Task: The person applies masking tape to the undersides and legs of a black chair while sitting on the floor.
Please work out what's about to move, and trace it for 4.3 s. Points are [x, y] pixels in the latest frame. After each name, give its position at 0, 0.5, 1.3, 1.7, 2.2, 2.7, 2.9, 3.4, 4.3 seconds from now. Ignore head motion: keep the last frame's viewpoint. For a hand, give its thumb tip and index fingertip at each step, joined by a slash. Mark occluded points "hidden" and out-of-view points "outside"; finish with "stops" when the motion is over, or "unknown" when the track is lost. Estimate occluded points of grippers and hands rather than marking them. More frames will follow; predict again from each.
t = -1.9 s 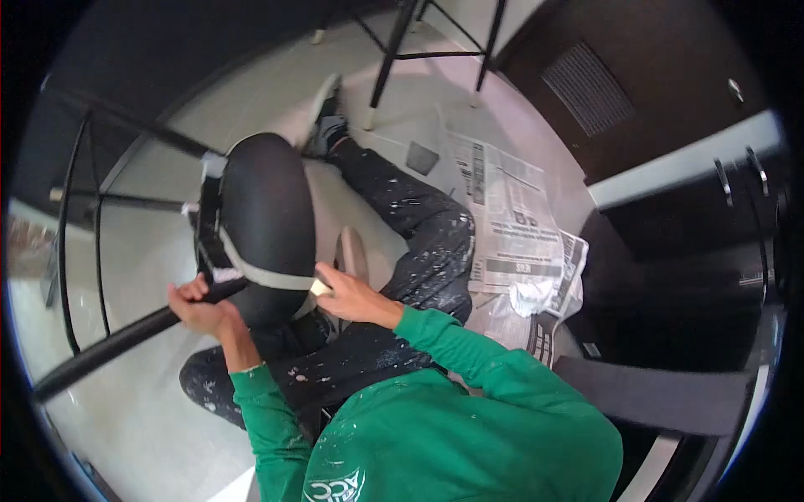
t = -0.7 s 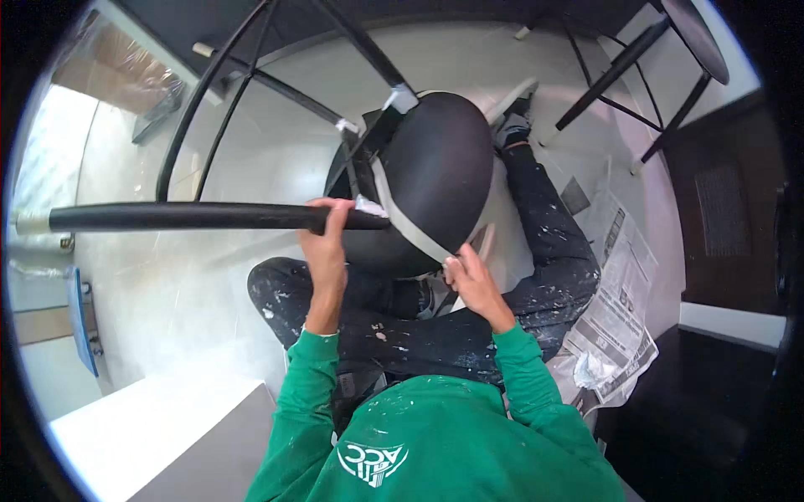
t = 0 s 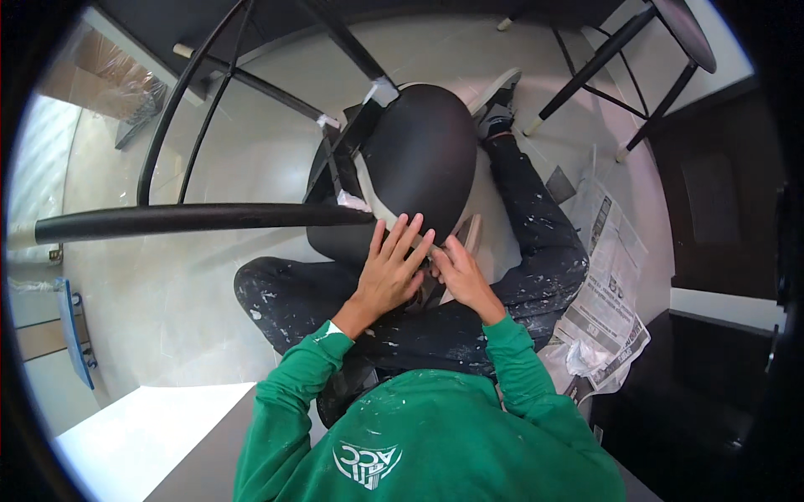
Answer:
black bar stool with tape strips on its seat: [354, 157] [367, 155] [378, 147] [376, 146] [377, 147] [375, 145] [374, 145] [375, 144] [360, 153]
roll of masking tape: [438, 259] [430, 258] [424, 256] [426, 254] [433, 253] [450, 252] [441, 253] [437, 259] [459, 248]
left hand: [418, 269]/[430, 233] [422, 264]/[425, 233] [423, 245]/[422, 218] [427, 244]/[422, 218] [427, 244]/[426, 218] [428, 243]/[427, 221] [429, 243]/[426, 218] [429, 244]/[427, 220] [435, 248]/[437, 225]

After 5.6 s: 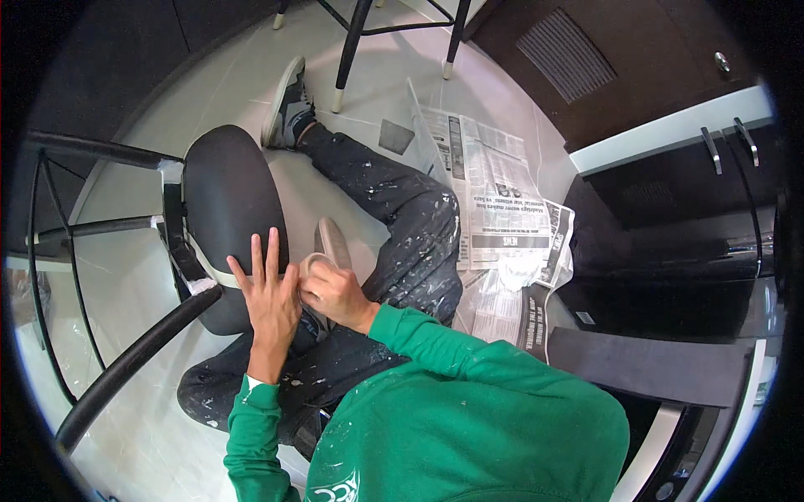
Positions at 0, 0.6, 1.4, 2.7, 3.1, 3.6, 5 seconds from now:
black bar stool with tape strips on its seat: [191, 228] [184, 236] [173, 243] [155, 279] [150, 277] [152, 270] [180, 255]
roll of masking tape: [318, 270] [340, 238] [349, 223] [349, 223] [359, 217] [339, 209] [285, 173]
left hand: [292, 277]/[289, 273] [288, 275]/[296, 241] [163, 382]/[142, 359] [168, 339]/[180, 350] [150, 349]/[163, 356] [194, 340]/[185, 349] [177, 330]/[171, 335]
right hand: [303, 287]/[306, 286] [337, 251]/[339, 248] [297, 253]/[299, 248] [303, 267]/[302, 265] [365, 240]/[361, 224] [341, 222]/[345, 216] [291, 183]/[283, 181]

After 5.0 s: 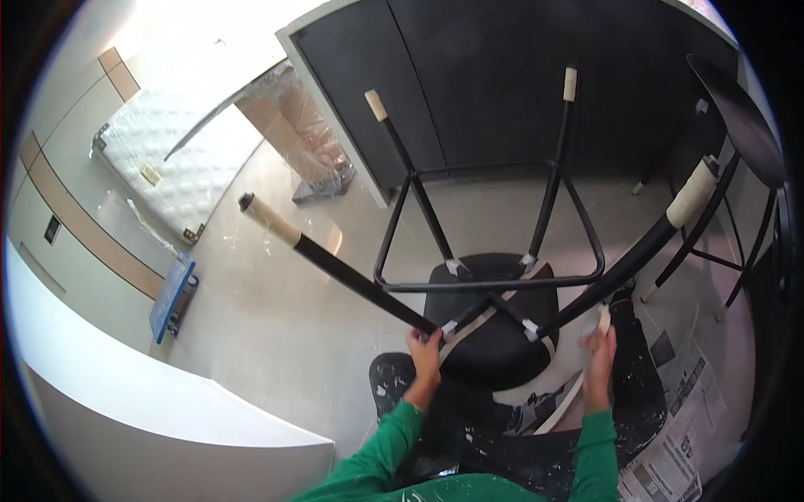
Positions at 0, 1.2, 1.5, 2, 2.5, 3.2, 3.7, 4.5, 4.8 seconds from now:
roll of masking tape: [604, 321] [530, 383] [531, 381] [531, 381] [533, 367] [533, 359] stops
left hand: [438, 330]/[428, 327] [517, 367]/[520, 363] [515, 372]/[518, 370] [513, 359]/[511, 361] [493, 313]/[487, 314] [492, 309]/[489, 308] stops
right hand: [600, 330]/[595, 324] [527, 397]/[533, 381] [526, 403]/[535, 394] [526, 393]/[534, 380] [529, 370]/[531, 351] [528, 359]/[526, 348] stops

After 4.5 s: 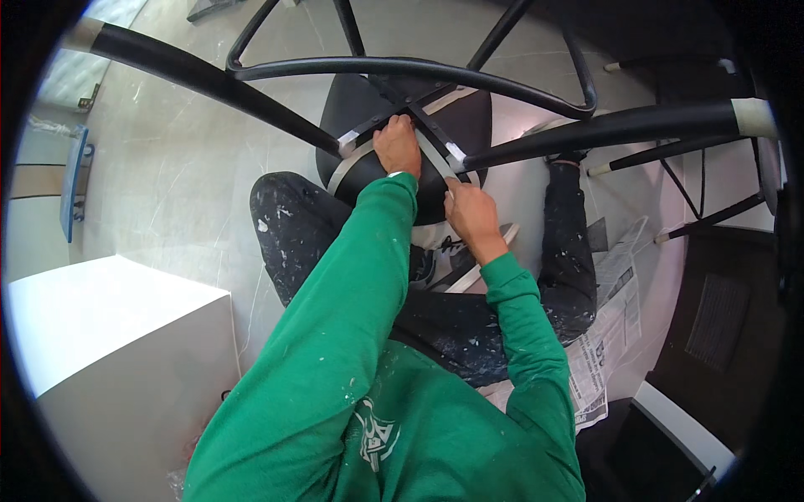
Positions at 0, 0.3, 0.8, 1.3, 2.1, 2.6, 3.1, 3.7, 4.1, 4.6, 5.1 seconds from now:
left hand: [409, 123]/[407, 123] [406, 123]/[405, 120] [414, 143]/[412, 129] [421, 147]/[414, 126] [433, 150]/[415, 125] [438, 165]/[427, 142] [442, 187]/[433, 151] [445, 186]/[427, 141] [444, 189]/[435, 149] [442, 190]/[447, 159] [441, 190]/[450, 164]

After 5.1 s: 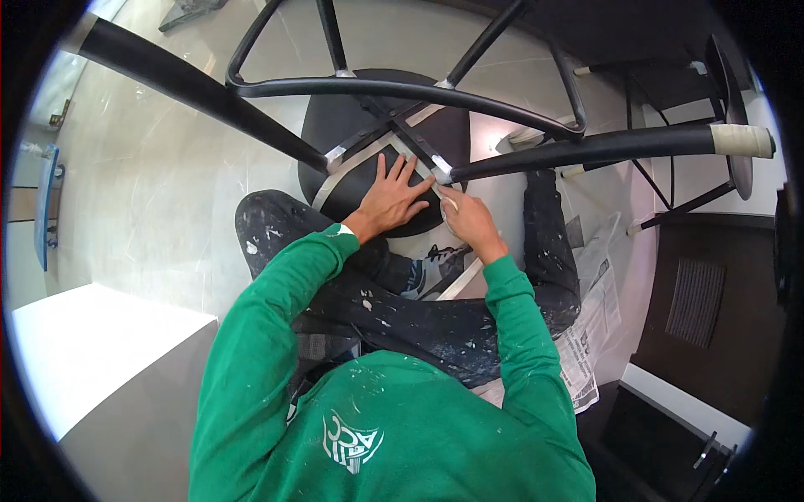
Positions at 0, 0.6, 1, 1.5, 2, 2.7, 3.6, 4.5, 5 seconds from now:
black bar stool with tape strips on its seat: [391, 123] [397, 122] [403, 123] [400, 122] [406, 122] [398, 115] [406, 115] [404, 115] [392, 112]
roll of masking tape: [450, 206] [469, 226] [468, 227] [483, 235] [480, 231] [488, 227] [466, 238] [468, 240] [473, 237]
left hand: [426, 201]/[433, 176] [416, 225]/[437, 186] [434, 202]/[432, 172] [449, 174]/[439, 156] [453, 166]/[449, 154] [460, 154]/[447, 137] [462, 144]/[445, 126] [423, 220]/[449, 213] [430, 222]/[443, 212]
right hand: [445, 202]/[443, 188] [446, 212]/[444, 199] [438, 213]/[436, 199] [462, 213]/[458, 205] [457, 208]/[460, 197] [473, 206]/[472, 199] [441, 209]/[437, 214] [442, 215]/[443, 213] [447, 212]/[450, 219]

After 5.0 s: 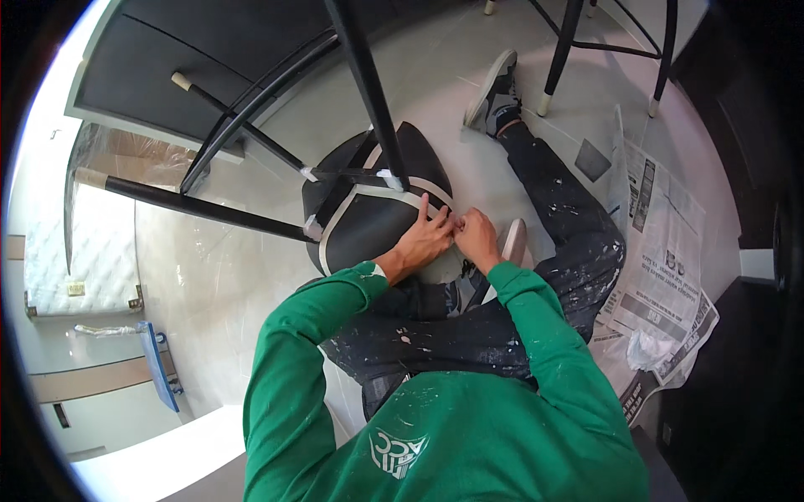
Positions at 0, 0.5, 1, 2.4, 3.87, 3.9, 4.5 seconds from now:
black bar stool with tape strips on its seat: [348, 178] [344, 178] [348, 178] [357, 173] [352, 177] [343, 182] [329, 195]
roll of masking tape: [467, 236] [475, 233] [490, 217] [483, 225] [483, 225] [483, 225] hidden
left hand: [440, 242]/[448, 227] [440, 242]/[447, 226] [432, 249]/[437, 209] [328, 210]/[310, 211] [338, 243]/[324, 215] [318, 248]/[304, 218] [189, 194]/[211, 187]
right hand: [453, 224]/[461, 227] [466, 226]/[466, 222] [464, 213]/[466, 208] [459, 211]/[472, 200] [432, 114]/[442, 89] [425, 132]/[433, 103] [377, 241]/[369, 217]

